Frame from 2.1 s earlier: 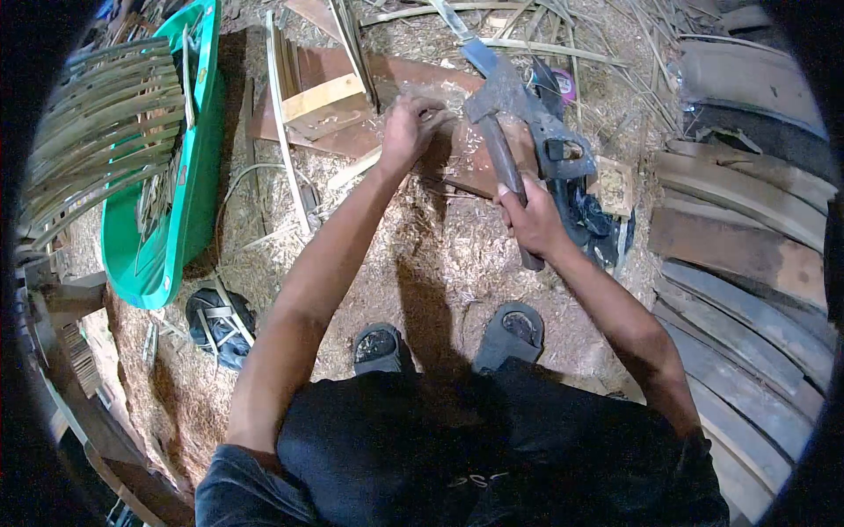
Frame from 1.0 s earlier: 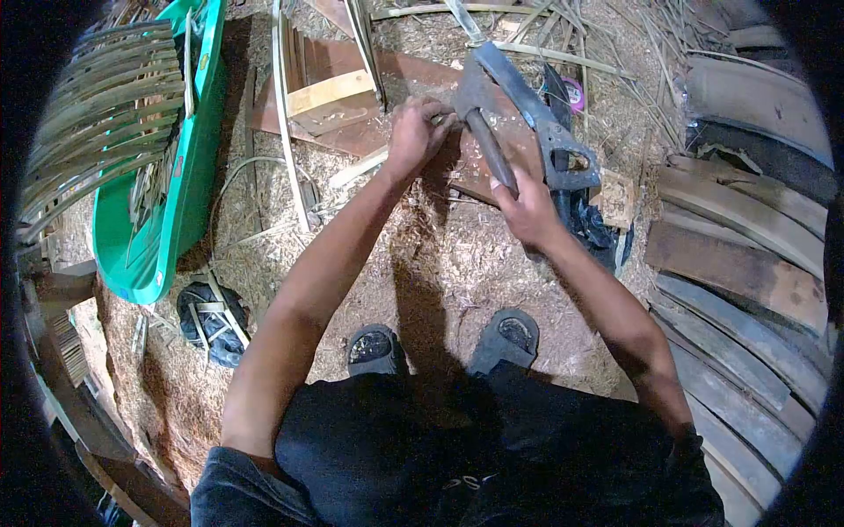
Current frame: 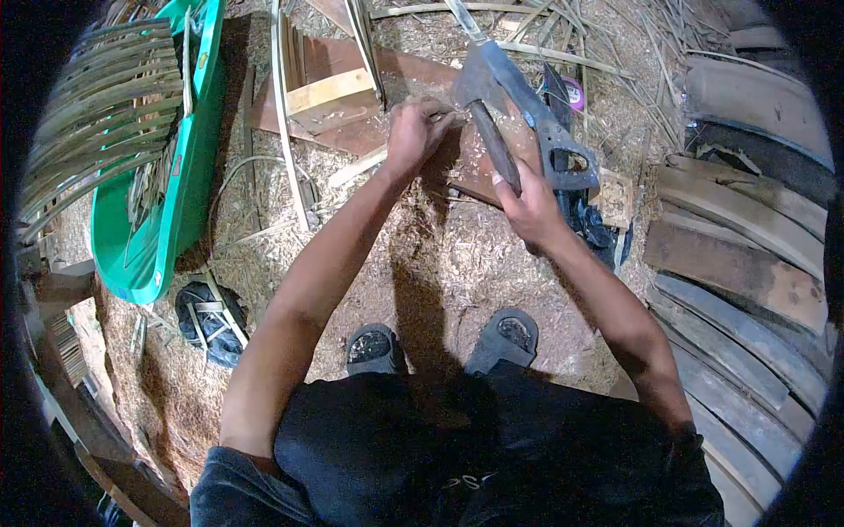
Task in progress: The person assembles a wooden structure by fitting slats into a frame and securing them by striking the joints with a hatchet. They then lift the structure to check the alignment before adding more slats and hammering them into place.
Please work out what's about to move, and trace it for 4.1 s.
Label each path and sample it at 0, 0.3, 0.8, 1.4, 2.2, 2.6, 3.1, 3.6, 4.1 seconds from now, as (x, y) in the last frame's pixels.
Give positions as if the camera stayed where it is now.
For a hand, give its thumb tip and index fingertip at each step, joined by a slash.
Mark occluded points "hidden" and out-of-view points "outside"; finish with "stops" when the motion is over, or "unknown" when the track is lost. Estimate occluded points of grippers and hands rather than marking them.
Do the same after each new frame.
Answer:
left hand: (454, 116)/(449, 112) (452, 116)/(448, 111) (453, 116)/(448, 110) (451, 122)/(446, 112) (444, 137)/(456, 113) stops
right hand: (497, 178)/(499, 169) (499, 175)/(504, 170) (495, 178)/(498, 172) (503, 179)/(503, 166) (509, 179)/(513, 180) (502, 182)/(506, 183) (493, 178)/(497, 177) (496, 176)/(499, 168) (491, 178)/(495, 170)

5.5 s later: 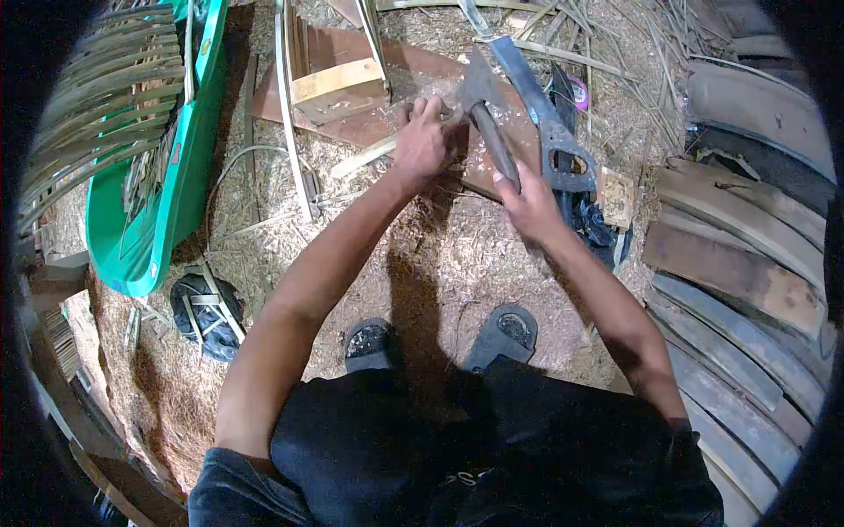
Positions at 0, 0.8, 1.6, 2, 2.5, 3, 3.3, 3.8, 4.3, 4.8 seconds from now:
hatchet with wooden handle: (487, 128) (513, 131) (496, 129) (468, 104) (495, 109) (507, 93) (500, 90) (523, 105) (526, 116) (516, 124)
short pale bamboo slat: (386, 145) (385, 145) (344, 175) (231, 136) (332, 137) (322, 135) (315, 153) (335, 146) (329, 137) (340, 139)
slatted frame with wooden end block: (332, 66) (332, 66) (332, 66) (332, 60) (361, 68) (372, 88) (366, 96) (371, 96) (369, 97) (370, 104)
left hand: (450, 140)/(464, 113) (447, 131)/(449, 103) (416, 127)/(416, 111) (330, 102)/(315, 69) (441, 112)/(404, 90) (398, 137)/(402, 125) (432, 126)/(403, 105) (454, 124)/(433, 90) (447, 105)/(438, 89) (437, 127)/(439, 110)
right hand: (500, 173)/(503, 167) (516, 175)/(516, 180) (488, 172)/(492, 181) (452, 154)/(461, 161) (477, 158)/(485, 165) (472, 135)/(481, 139) (478, 129)/(482, 134) (499, 142)/(497, 148) (506, 160)/(506, 162) (499, 166)/(501, 175)

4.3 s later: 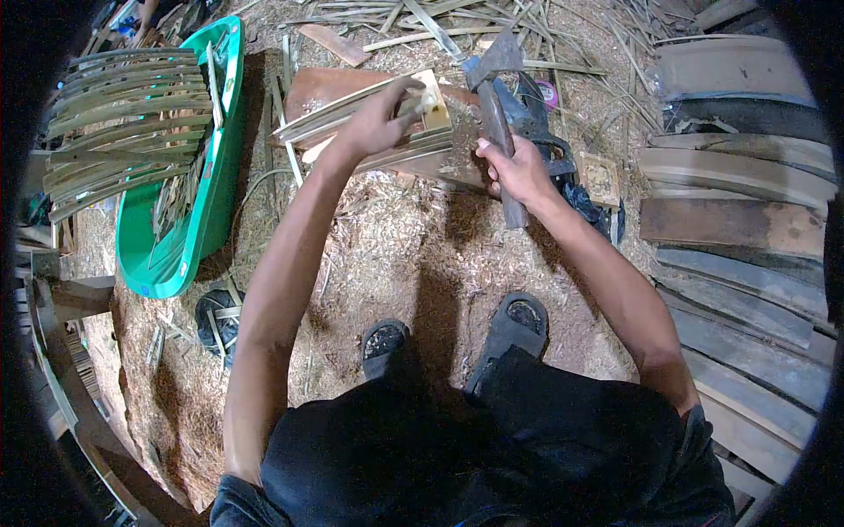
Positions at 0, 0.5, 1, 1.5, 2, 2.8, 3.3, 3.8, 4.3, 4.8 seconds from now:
hatchet with wooden handle: (492, 109) (485, 118) (481, 118) (482, 120) (480, 117) (479, 126) (475, 130) (475, 128) (477, 121) (473, 128)
short pale bamboo slat: (336, 142) (346, 145) (351, 147) stops
left hand: (424, 107)/(418, 98) (421, 127)/(421, 115) (430, 125)/(429, 114) stops
right hand: (481, 148)/(484, 152) (477, 154)/(482, 163) (473, 155)/(485, 168) (475, 157)/(481, 168) (481, 160)/(482, 169) (482, 167)/(482, 177) (484, 178)/(491, 183) (489, 179)/(497, 178) stops

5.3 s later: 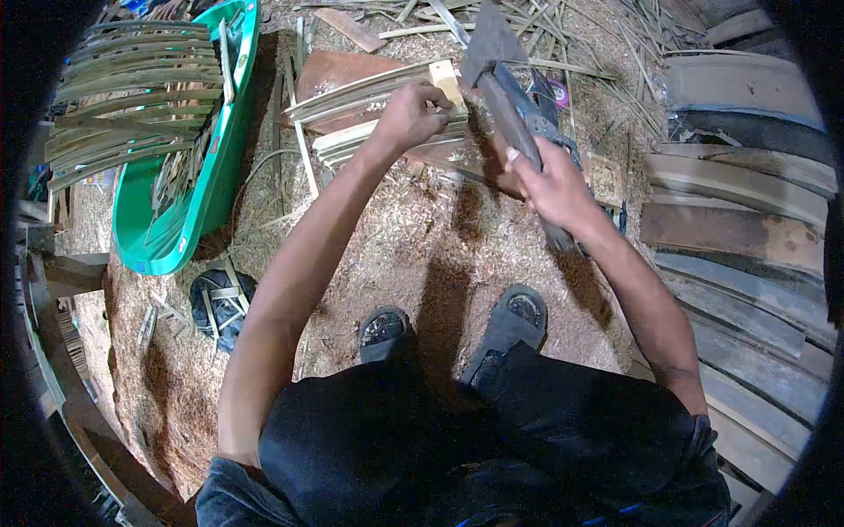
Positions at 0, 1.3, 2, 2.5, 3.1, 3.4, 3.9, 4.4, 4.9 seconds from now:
hatchet with wooden handle: (500, 105) (499, 117) stops
right hand: (511, 155)/(516, 163) (505, 161)/(509, 173) stops

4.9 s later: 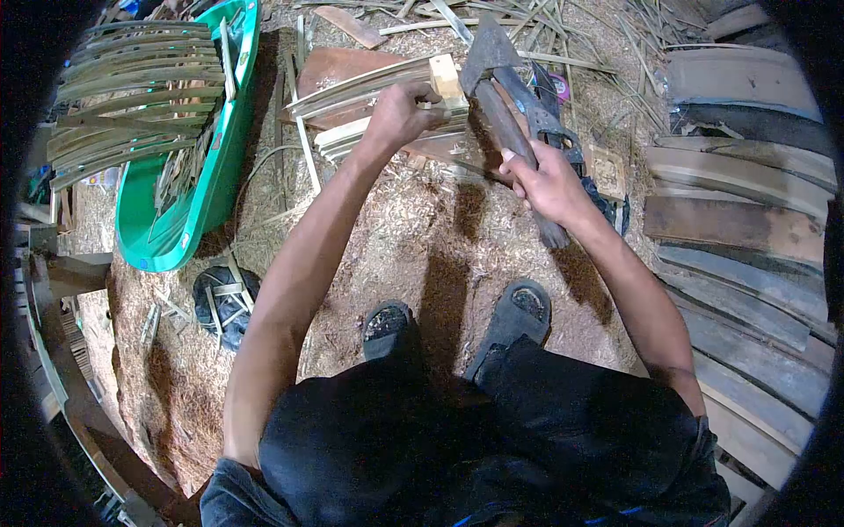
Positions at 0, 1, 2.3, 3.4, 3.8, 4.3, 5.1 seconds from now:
right hand: (505, 156)/(508, 169) (508, 159)/(514, 167) (509, 148)/(513, 153) (506, 150)/(514, 161) (507, 149)/(514, 157) (504, 152)/(511, 152) (508, 153)/(510, 151)

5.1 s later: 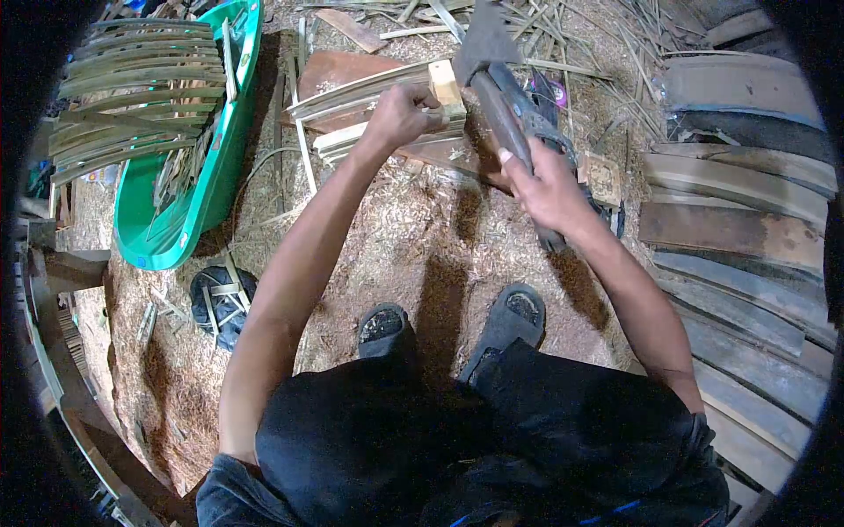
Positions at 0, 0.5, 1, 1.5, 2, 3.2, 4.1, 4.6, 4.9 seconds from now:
hatchet with wooden handle: (493, 105) (487, 123) (493, 117) (497, 94) (502, 101) (507, 87) (506, 89) (501, 90) (493, 117)
right hand: (503, 158)/(506, 157) (502, 167)/(511, 169) (510, 162)/(515, 168) (509, 148)/(515, 151) (506, 155)/(507, 149) (514, 141)/(516, 139) (514, 145)/(516, 148) (506, 151)/(511, 152) (506, 166)/(510, 174)

